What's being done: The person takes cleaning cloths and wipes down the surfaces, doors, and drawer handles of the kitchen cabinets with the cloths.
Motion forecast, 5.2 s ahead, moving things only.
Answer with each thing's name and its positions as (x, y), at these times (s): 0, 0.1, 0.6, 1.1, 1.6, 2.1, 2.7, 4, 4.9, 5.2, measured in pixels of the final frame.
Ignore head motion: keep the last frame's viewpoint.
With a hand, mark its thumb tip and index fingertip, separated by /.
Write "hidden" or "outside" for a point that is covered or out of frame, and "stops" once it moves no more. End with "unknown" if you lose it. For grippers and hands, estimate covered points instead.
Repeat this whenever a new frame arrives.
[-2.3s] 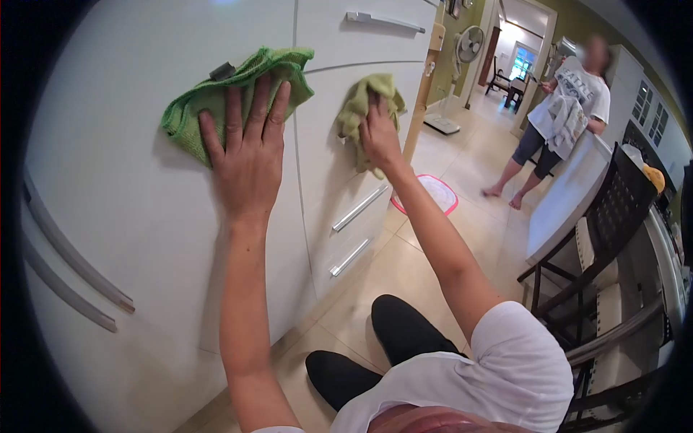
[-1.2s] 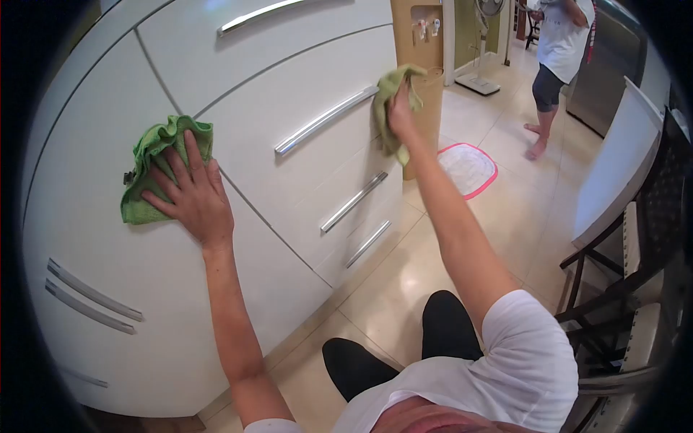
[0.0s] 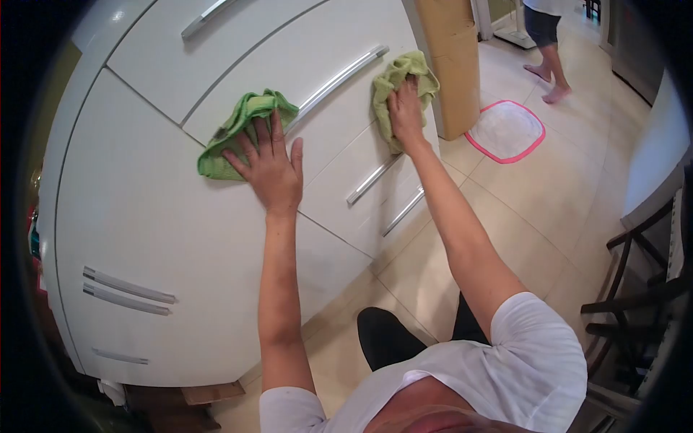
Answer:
bright green cleaning cloth: (243, 130) (250, 130) (246, 176) (269, 188) (271, 180) (282, 176) (295, 187) (357, 220) (403, 204) (410, 199)
pale yellow-green cleaning cloth: (403, 93) (387, 105) (410, 132) (375, 183) (367, 188) (364, 193) (375, 188) (397, 184) (436, 184) (435, 191)
left hand: (298, 139)/(272, 111) (309, 140)/(275, 115) (289, 179)/(258, 162) (299, 198)/(285, 185) (294, 201)/(288, 180) (301, 198)/(298, 179) (316, 202)/(314, 188) (373, 229)/(362, 210) (406, 221)/(408, 206) (411, 213)/(417, 199)
right hand: (381, 99)/(386, 81) (360, 120)/(366, 106) (400, 148)/(406, 125) (374, 197)/(370, 183) (369, 192)/(364, 178) (365, 180)/(361, 171) (383, 169)/(376, 161) (396, 194)/(401, 180) (432, 189)/(433, 177) (431, 197)/(430, 187)

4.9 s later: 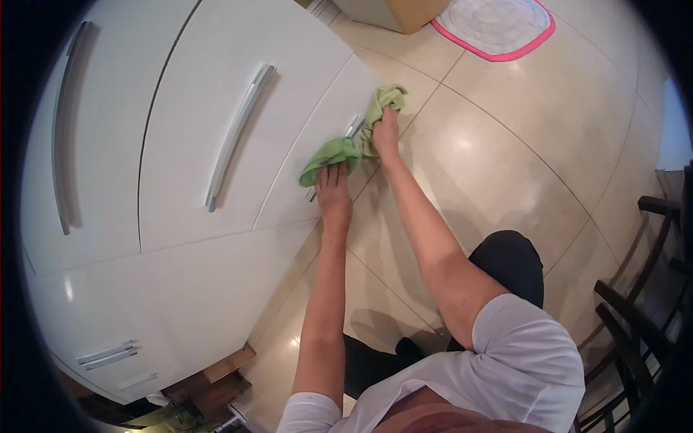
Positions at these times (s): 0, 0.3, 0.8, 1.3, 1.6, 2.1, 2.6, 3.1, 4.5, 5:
bright green cleaning cloth: (329, 157) (337, 149) (339, 148) (340, 148) (339, 148) (339, 148) (333, 149) (334, 151) (284, 292) (282, 299)
pale yellow-green cleaning cloth: (382, 111) (386, 119) (392, 114) (394, 109) (371, 137) (358, 163) (380, 138) (372, 150) (266, 210) (275, 224)
left hand: (339, 182)/(337, 158) (343, 170)/(349, 145) (340, 169)/(350, 145) (338, 171)/(350, 145) (339, 170)/(352, 145) (339, 173)/(351, 145) (340, 174)/(352, 143) (345, 172)/(349, 144) (278, 305)/(272, 286) (278, 314)/(270, 291)
right hand: (378, 121)/(376, 102) (381, 129)/(378, 114) (379, 124)/(381, 113) (385, 122)/(385, 110) (358, 149)/(360, 136) (355, 173)/(355, 162) (379, 135)/(377, 124) (363, 163)/(358, 157) (275, 223)/(260, 207) (282, 233)/(274, 221)

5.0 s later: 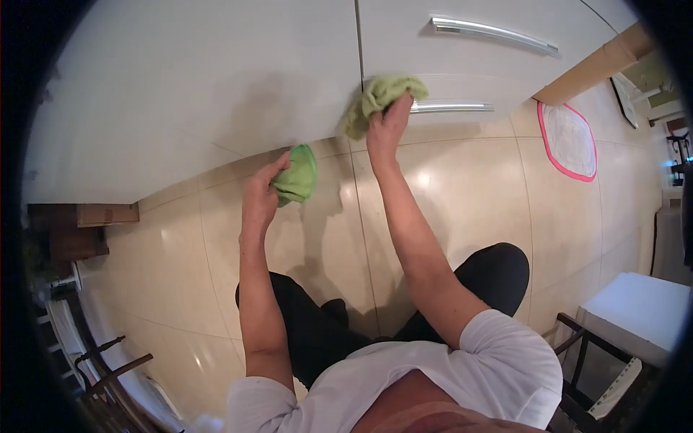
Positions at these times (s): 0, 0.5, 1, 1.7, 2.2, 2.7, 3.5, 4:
bright green cleaning cloth: (295, 175) (286, 184) (297, 171) (308, 159) (339, 164) (428, 288) (641, 383) hidden
pale yellow-green cleaning cloth: (383, 100) (387, 133) (357, 100) (362, 129) (388, 98) (516, 181) hidden hidden
left hand: (268, 189)/(287, 155) (260, 198)/(276, 162) (270, 183)/(287, 152) (281, 171)/(299, 144) (321, 164)/(335, 146) (421, 255)/(432, 263) unknown
right hand: (377, 113)/(388, 96) (393, 130)/(401, 118) (355, 108)/(372, 84) (369, 122)/(374, 112) (386, 108)/(392, 77) (541, 170)/(525, 153) unknown

